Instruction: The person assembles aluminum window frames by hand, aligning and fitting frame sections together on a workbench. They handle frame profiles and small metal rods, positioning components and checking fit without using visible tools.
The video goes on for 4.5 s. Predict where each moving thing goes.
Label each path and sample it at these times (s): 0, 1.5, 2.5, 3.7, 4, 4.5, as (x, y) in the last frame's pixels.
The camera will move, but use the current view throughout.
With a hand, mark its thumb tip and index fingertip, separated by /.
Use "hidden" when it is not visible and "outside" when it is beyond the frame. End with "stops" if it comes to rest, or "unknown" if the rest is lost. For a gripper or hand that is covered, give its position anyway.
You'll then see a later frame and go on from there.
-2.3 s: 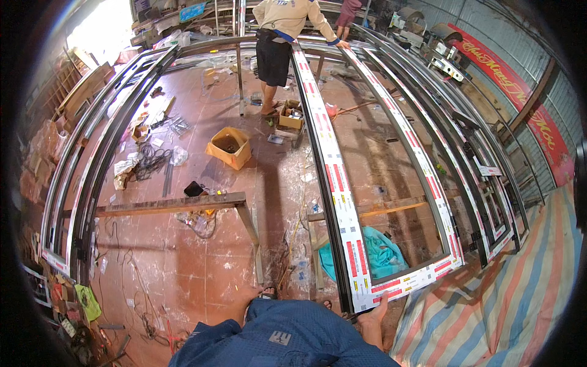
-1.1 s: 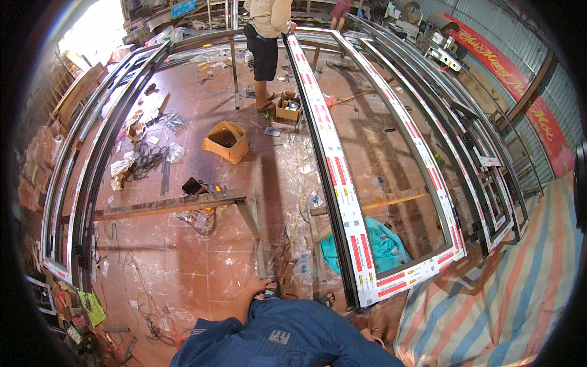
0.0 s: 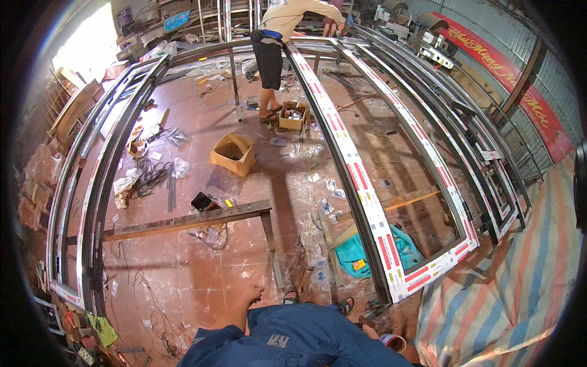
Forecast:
left hand: (265, 287)/(264, 291) (267, 286)/(266, 289) (264, 290)/(263, 293) (281, 295)/(277, 299) (288, 302)/(285, 305) (270, 329)/(265, 335)

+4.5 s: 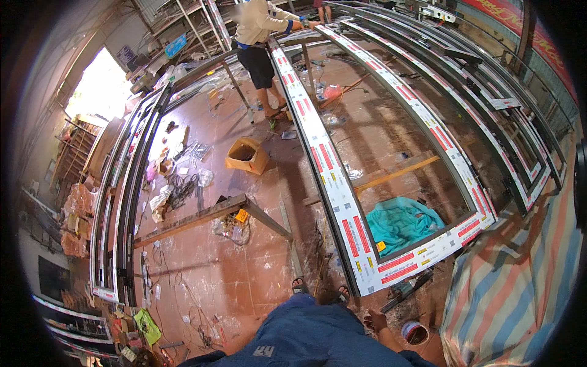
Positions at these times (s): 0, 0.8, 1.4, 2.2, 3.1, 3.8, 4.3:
left hand: (267, 314)/(265, 319) (245, 309)/(242, 312) (230, 209)/(221, 195) (238, 214)/(230, 206) stops
right hand: (369, 308)/(367, 312) (350, 299)/(347, 305) (322, 287)/(318, 293) (153, 119)/(179, 71) (350, 241)/(379, 229) stops

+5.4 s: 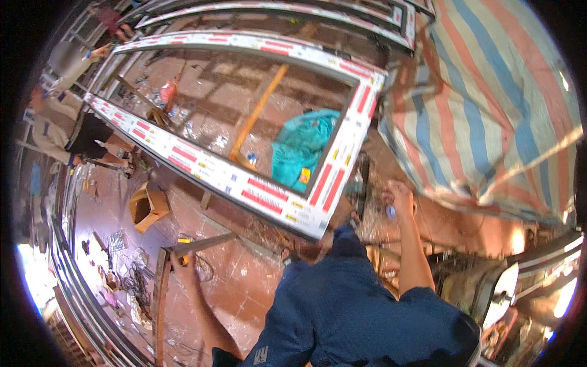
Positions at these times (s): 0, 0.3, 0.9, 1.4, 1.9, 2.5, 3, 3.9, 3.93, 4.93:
long aluminum frame with white labeled film: (234, 115) (240, 103) (248, 116) (225, 105) (212, 120) (216, 85) (207, 101) stops
left hand: (190, 254)/(171, 248) (247, 192)/(227, 192) (250, 203)/(222, 212) (257, 204)/(229, 207) (282, 213)/(259, 232) (349, 78)/(319, 76) (335, 72)/(304, 70) (338, 67)/(308, 69) (338, 66)/(308, 68) (329, 57)/(299, 58)
right hand: (390, 182)/(387, 184) (390, 139)/(387, 142) (393, 103)/(390, 107) (384, 18)/(380, 23) outside/(327, 1) outside/(331, 4) outside outside outside (400, 13)/(404, 17)

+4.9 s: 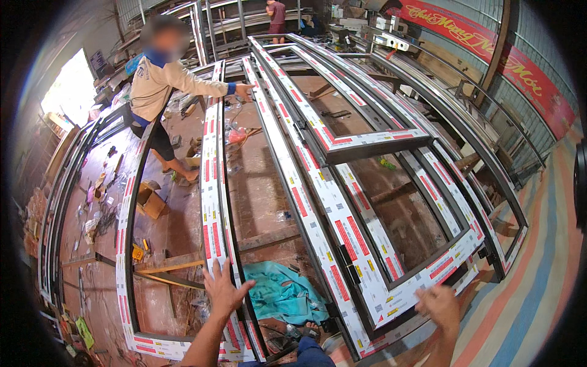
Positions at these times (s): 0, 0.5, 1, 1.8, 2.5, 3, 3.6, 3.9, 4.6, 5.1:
hinged aluminum frame with white labeled film: (371, 165) (371, 165) (375, 175) (379, 162) (385, 164) (375, 157) (352, 138) stops
aluminum sash frame with white labeled film: (358, 179) (358, 179) (358, 179) (358, 179) (276, 189) (184, 193) (170, 212) (168, 210) (173, 210) (160, 227)
left hand: (253, 282)/(226, 258) (245, 244)/(218, 227) (337, 173)/(333, 178) (347, 183)/(347, 184) (356, 273)/(337, 256) (198, 327)/(182, 311) (157, 318)/(149, 316) (172, 324)/(166, 322) (175, 329)/(170, 321) (158, 327)/(156, 321)
right hand: (414, 294)/(417, 300) (335, 206)/(358, 170) (366, 292)/(389, 277) (377, 282)/(395, 273) (379, 279)/(396, 272) (380, 274)/(393, 267) (330, 308)/(337, 291) (262, 320)/(274, 306) (281, 300)/(302, 300) (258, 314)/(272, 298)

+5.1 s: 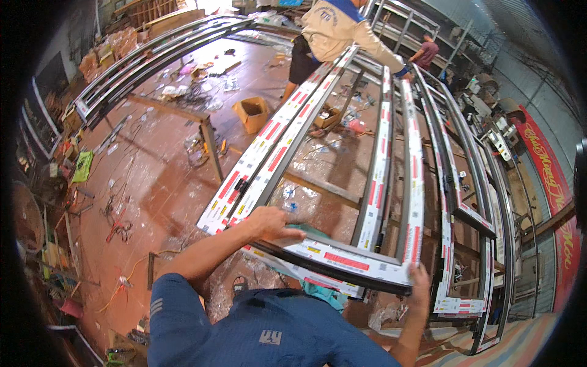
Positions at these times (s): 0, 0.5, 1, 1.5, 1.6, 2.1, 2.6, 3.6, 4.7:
aluminum sash frame with white labeled film: (349, 161) (300, 109) (170, 90) (197, 92) (204, 95) (224, 108) (222, 135) (230, 124) (231, 115)
left hand: (303, 238)/(279, 229) (261, 186)/(263, 202) (157, 128)/(178, 82) (122, 116)/(132, 103) (122, 120)/(132, 105) (119, 143)/(133, 135) (128, 164)/(144, 159) (122, 159)/(137, 159) (128, 165)/(139, 163)
right hand: (413, 265)/(411, 261) (479, 258)/(436, 181) (253, 252)/(269, 226) (244, 248)/(264, 231) (244, 247)/(264, 231) (249, 246)/(268, 234) (248, 244)/(269, 242) (213, 197)/(245, 196) (227, 196)/(248, 189)

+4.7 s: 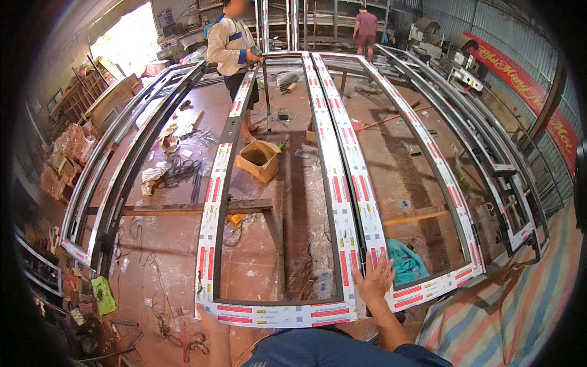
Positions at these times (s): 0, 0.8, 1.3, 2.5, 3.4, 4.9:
aluminum sash frame with white labeled film: (275, 183) (278, 196) (280, 201) (302, 218) (310, 211) (289, 195)
left hand: (194, 302)/(203, 291) (199, 279)/(192, 286) (201, 274)/(194, 284) (337, 302)/(321, 299) (346, 282)/(341, 277) (348, 270)/(347, 275)

